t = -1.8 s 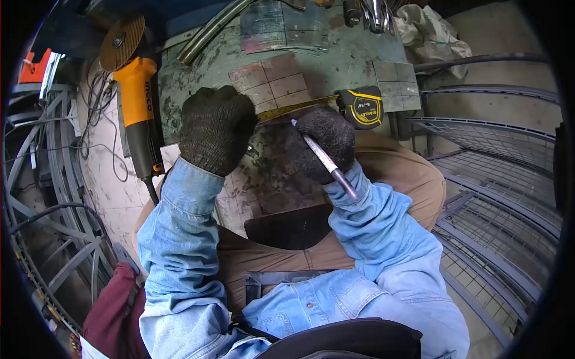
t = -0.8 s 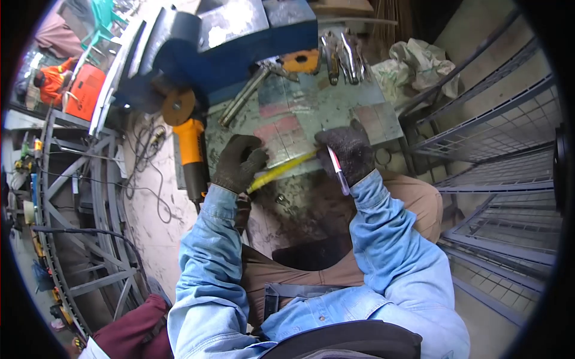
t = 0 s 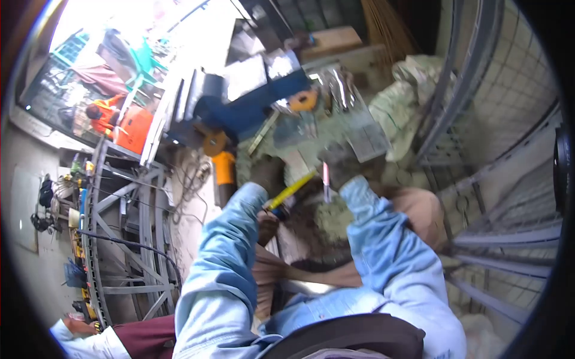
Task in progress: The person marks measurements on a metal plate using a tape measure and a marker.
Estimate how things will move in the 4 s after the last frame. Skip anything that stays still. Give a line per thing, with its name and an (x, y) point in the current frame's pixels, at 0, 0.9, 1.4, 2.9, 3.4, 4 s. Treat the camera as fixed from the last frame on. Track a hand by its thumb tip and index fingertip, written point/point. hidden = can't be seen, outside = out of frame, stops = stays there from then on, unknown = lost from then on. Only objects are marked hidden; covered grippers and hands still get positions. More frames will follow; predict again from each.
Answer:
yellow and black tape measure: (316, 171) hidden hidden (316, 159) (321, 157) (323, 158)
white marker pen: (326, 180) (319, 185) hidden (332, 173) (335, 173) (337, 171)
square metal plate with grid lines: (293, 165) (290, 148) (288, 138) stops
square metal plate with grid lines: (367, 142) (367, 142) (379, 140) (283, 168) (288, 166) (288, 166)
left hand: (283, 179)/(280, 168) (345, 141)/(341, 116) (368, 162)/(369, 122) (281, 186)/(278, 171) (281, 185)/(278, 176) (278, 183)/(278, 177)

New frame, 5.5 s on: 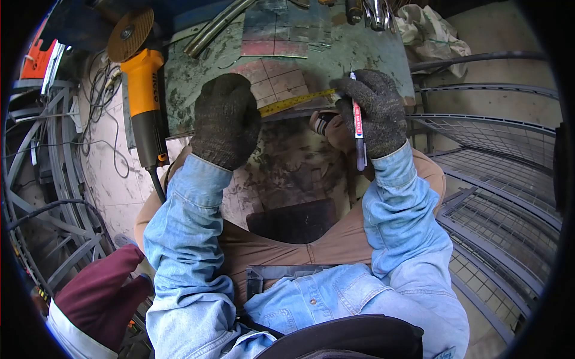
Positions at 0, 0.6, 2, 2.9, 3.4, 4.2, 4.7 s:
yellow and black tape measure: (342, 93) (343, 93) (344, 93) (345, 93) (347, 93) (366, 97) (366, 96)
white marker pen: (358, 122) (358, 122) (360, 122) (360, 122) (362, 121) (334, 137) (327, 146)
right hand: (342, 112)/(342, 83) (346, 111)/(343, 83) (349, 106)/(344, 83) (349, 105)/(344, 83) (349, 105)/(345, 82) (294, 128)/(299, 115) (288, 135)/(290, 121)

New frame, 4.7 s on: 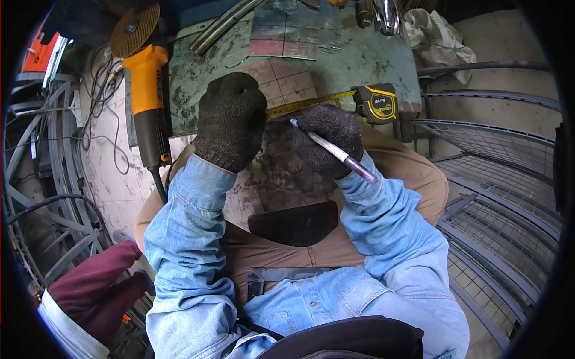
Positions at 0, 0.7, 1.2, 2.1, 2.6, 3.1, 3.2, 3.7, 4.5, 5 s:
yellow and black tape measure: (376, 102) (375, 103) (376, 103) (377, 103) (376, 103) (376, 103) (376, 103) (377, 102) (391, 115) (392, 84)
white marker pen: (334, 151) (330, 152) (331, 153) (344, 146) (341, 146) (341, 146) (341, 146) (342, 147) (389, 120) (386, 85)
left hand: (256, 111)/(260, 105) (255, 110)/(261, 102) (254, 110)/(261, 102) (256, 110)/(262, 102) (254, 110)/(262, 102) (256, 111)/(259, 104) (255, 110)/(260, 103) (256, 111)/(260, 105) (260, 130)/(258, 120) (247, 257)/(243, 254)
right hand: (295, 139)/(298, 124) (294, 136)/(295, 124) (295, 137)/(296, 126) (305, 135)/(309, 118) (304, 135)/(308, 119) (304, 134)/(306, 118) (304, 135)/(307, 118) (304, 133)/(305, 119) (366, 108)/(381, 79) (373, 80)/(388, 55)

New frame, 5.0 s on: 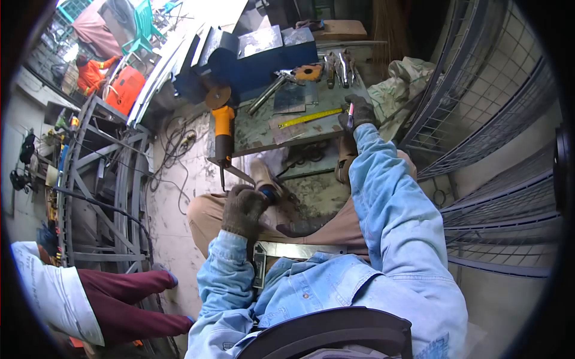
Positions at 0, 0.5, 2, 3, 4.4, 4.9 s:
white marker pen: (350, 116) (350, 113) (321, 257) (377, 206) (382, 223) (377, 208)
square metal plate with grid lines: (287, 128) (287, 128) (287, 128) (293, 130) (333, 199) (345, 203)
steel try square with black handle: (277, 250) (277, 250) (285, 240) (359, 172) (339, 213) (339, 205)
left hand: (261, 203)/(258, 196) (290, 219)/(290, 210) (266, 253)/(267, 229) (292, 150)/(280, 128) (315, 207)/(312, 189) (328, 204)/(322, 187)
right hand: (341, 115)/(346, 98) (341, 117)/(346, 97) (313, 254)/(308, 242) (373, 195)/(372, 184) (374, 214)/(375, 203) (371, 198)/(368, 187)

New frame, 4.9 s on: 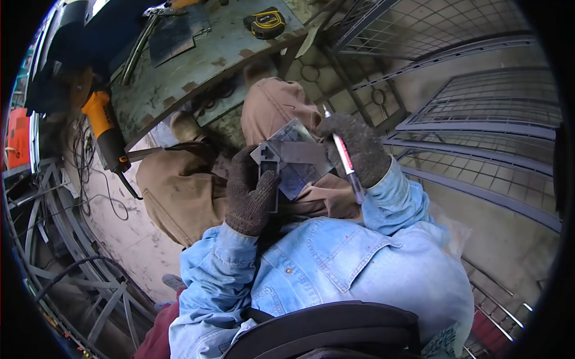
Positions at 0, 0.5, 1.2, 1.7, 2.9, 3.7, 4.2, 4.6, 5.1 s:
white marker pen: (344, 157) (337, 171) (318, 139) (334, 145) (324, 141) (322, 146) stops
square metal plate with grid lines: (295, 158) (293, 152) (277, 137) (294, 151) stops
steel try square with black handle: (283, 154) (280, 156) (252, 140) (269, 149) stops
left hand: (272, 169)/(253, 145) (274, 170)/(260, 148) (252, 144)/(245, 133) (260, 154)/(249, 151) (264, 152)/(263, 147) (270, 157)/(267, 152) (267, 154)/(263, 149) stops
right hand: (330, 143)/(322, 130) (329, 161)/(317, 139) (311, 134)/(291, 114) (321, 142)/(308, 118) (315, 131)/(303, 114) (313, 136)/(303, 118) stops

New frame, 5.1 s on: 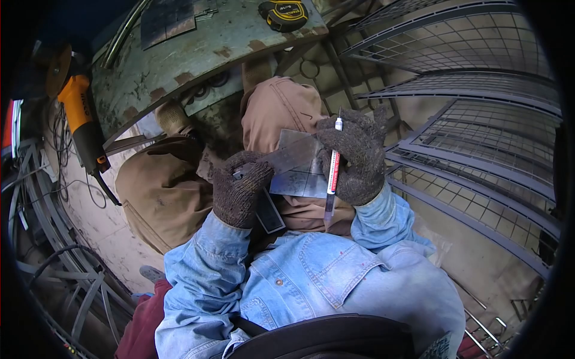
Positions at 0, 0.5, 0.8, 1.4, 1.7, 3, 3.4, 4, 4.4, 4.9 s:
white marker pen: (334, 169) (334, 168) (333, 169) (333, 169) (334, 169) (334, 169) (335, 169) (369, 142) (342, 142) (338, 140)
right hand: (324, 153)/(318, 135) (326, 153)/(318, 134) (326, 153)/(318, 135) (322, 156)/(318, 135) (325, 153)/(317, 134) (327, 153)/(317, 134) (327, 153)/(319, 134) (320, 155)/(319, 134) (295, 158)/(297, 142) (293, 162)/(296, 143)

